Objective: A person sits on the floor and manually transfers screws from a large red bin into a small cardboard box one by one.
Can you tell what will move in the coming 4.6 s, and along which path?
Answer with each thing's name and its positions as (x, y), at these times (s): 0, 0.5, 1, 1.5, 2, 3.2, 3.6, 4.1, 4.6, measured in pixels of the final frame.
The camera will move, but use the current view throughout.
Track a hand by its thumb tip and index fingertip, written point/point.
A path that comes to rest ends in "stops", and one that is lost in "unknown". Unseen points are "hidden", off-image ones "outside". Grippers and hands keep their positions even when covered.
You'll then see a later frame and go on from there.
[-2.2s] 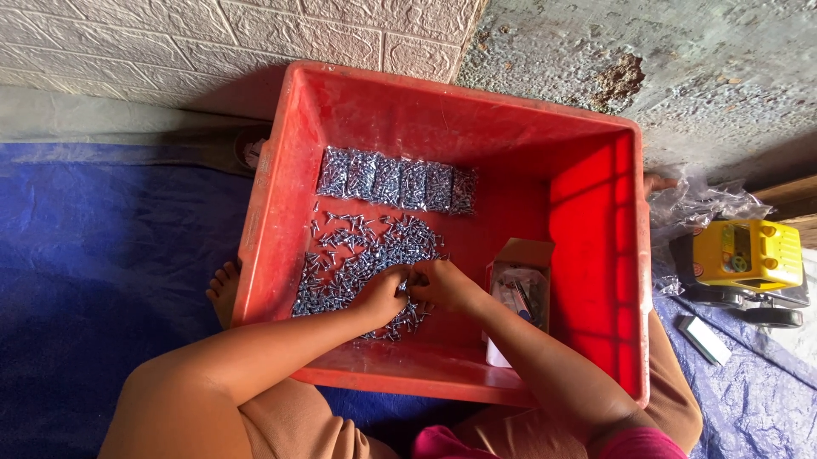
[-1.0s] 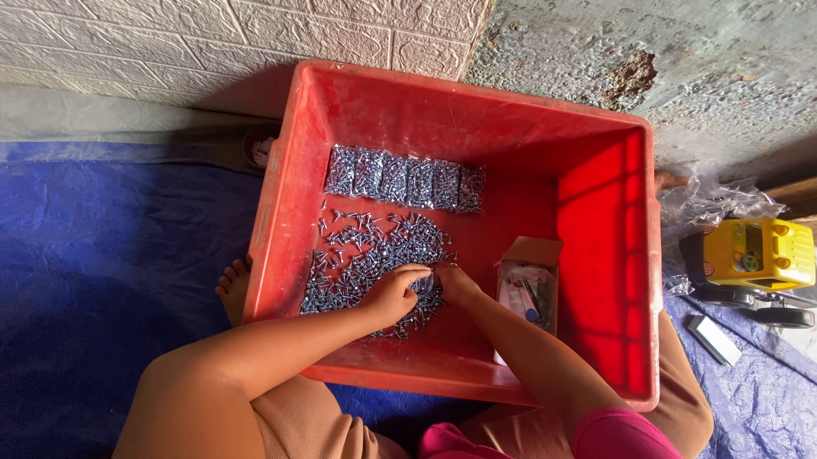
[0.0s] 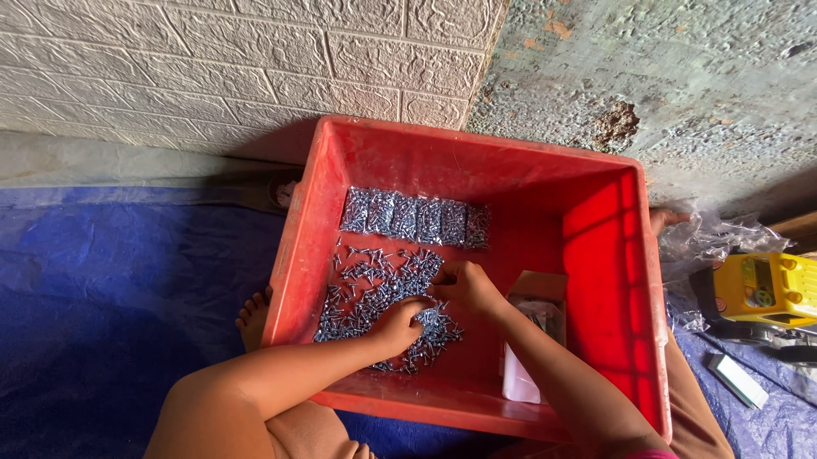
left hand: (413, 327)/(437, 306) (413, 322)/(435, 305) (416, 323)/(431, 312) (413, 323)/(435, 306) (413, 324)/(435, 305) (417, 323)/(422, 321) (413, 321)/(428, 309) (411, 324)/(434, 305) (411, 324)/(434, 305)
right hand: (432, 294)/(432, 288) (435, 323)/(435, 313) (436, 311)/(427, 310) (446, 329)/(445, 307) (444, 322)/(444, 315) (429, 314)/(430, 308) (434, 296)/(423, 296) (446, 327)/(445, 321) (446, 283)/(438, 275)

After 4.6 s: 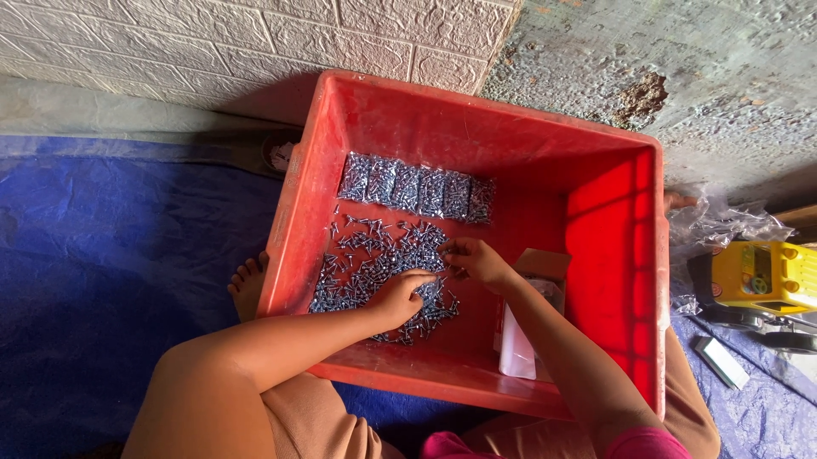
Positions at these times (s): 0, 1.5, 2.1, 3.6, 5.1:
right hand: (448, 258)/(440, 249) (440, 298)/(443, 297) (446, 277)/(441, 272) (450, 304)/(448, 293) (460, 307)/(453, 302)

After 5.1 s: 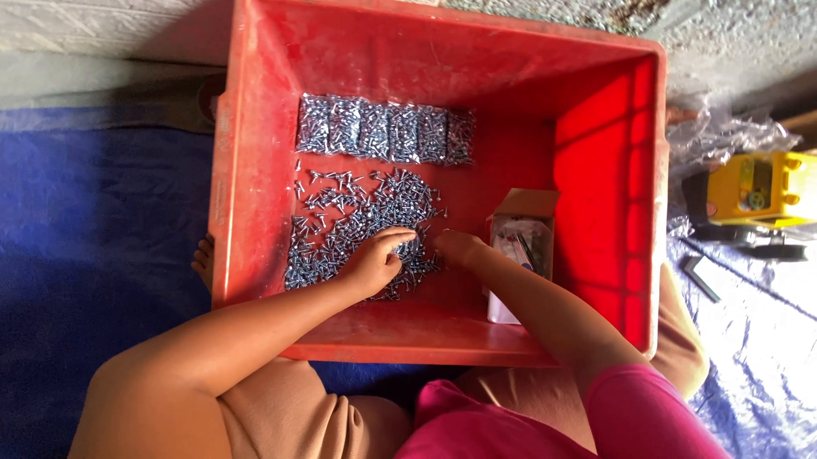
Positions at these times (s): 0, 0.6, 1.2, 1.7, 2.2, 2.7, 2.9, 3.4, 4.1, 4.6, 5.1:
left hand: (392, 260)/(416, 238) (396, 261)/(417, 239) (394, 263)/(403, 254) (394, 262)/(415, 242) stops
right hand: (444, 261)/(437, 255) (428, 240)/(423, 238) (409, 250)/(406, 247) (418, 231)/(418, 226) (439, 267)/(434, 256) (415, 248)/(417, 237) (412, 260)/(413, 251) (429, 248)/(424, 244) (432, 282)/(428, 265) (427, 268)/(425, 260) (424, 237)/(418, 241)

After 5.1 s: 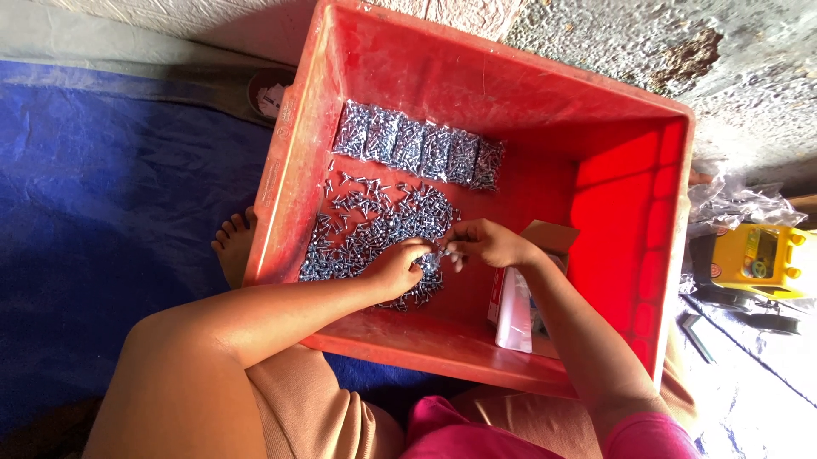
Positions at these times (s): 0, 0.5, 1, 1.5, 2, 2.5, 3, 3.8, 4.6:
right hand: (449, 248)/(442, 251) (443, 256)/(433, 257) (438, 284)/(440, 275) (443, 271)/(436, 270) (436, 261)/(432, 257) (450, 278)/(442, 275) (437, 283)/(441, 283) (431, 280)/(440, 270) (445, 257)/(434, 253)

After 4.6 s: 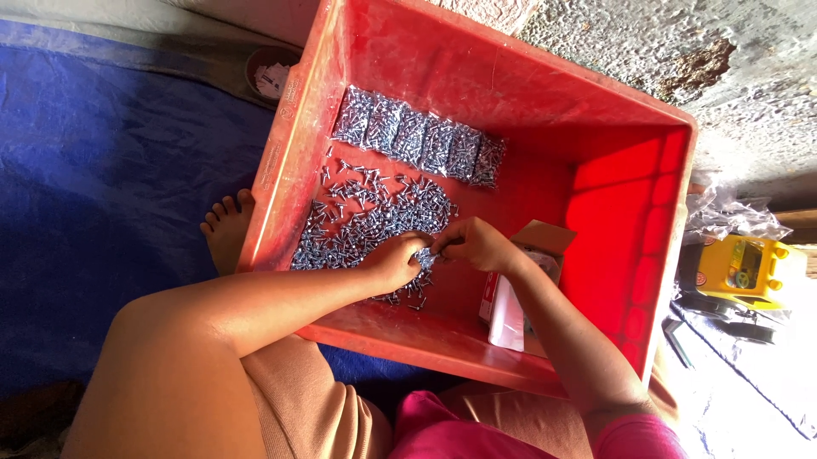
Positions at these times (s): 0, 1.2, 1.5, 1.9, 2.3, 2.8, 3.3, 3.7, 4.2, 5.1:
right hand: (444, 253)/(433, 248) (427, 275)/(432, 271) (448, 236)/(446, 234) (431, 262)/(431, 255) (444, 257)/(447, 248) (423, 279)/(436, 272) (434, 269)/(432, 262) (460, 242)/(443, 249) (445, 258)/(435, 249) (455, 240)/(453, 232)

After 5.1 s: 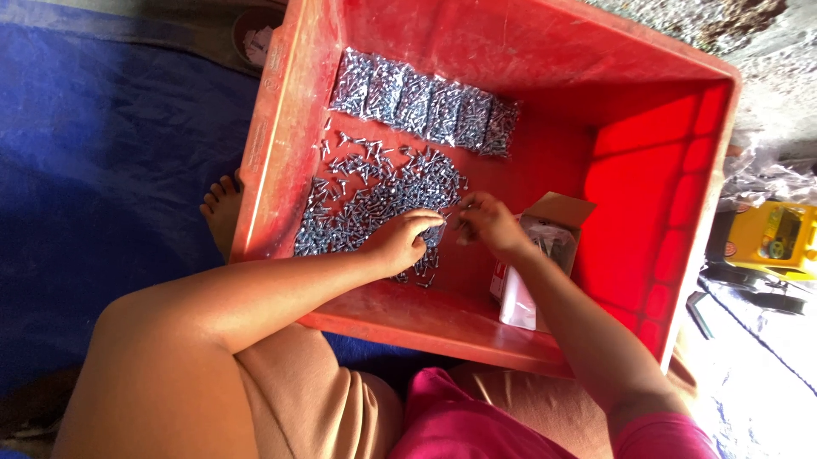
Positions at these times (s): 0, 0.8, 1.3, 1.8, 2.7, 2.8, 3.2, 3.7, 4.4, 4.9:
right hand: (462, 214)/(461, 206) (423, 259)/(444, 250) (448, 223)/(449, 217) (440, 239)/(439, 231) (431, 271)/(441, 260) (434, 269)/(440, 261) (450, 244)/(445, 239) (446, 234)/(434, 227) (435, 267)/(444, 257) (449, 236)/(446, 234)

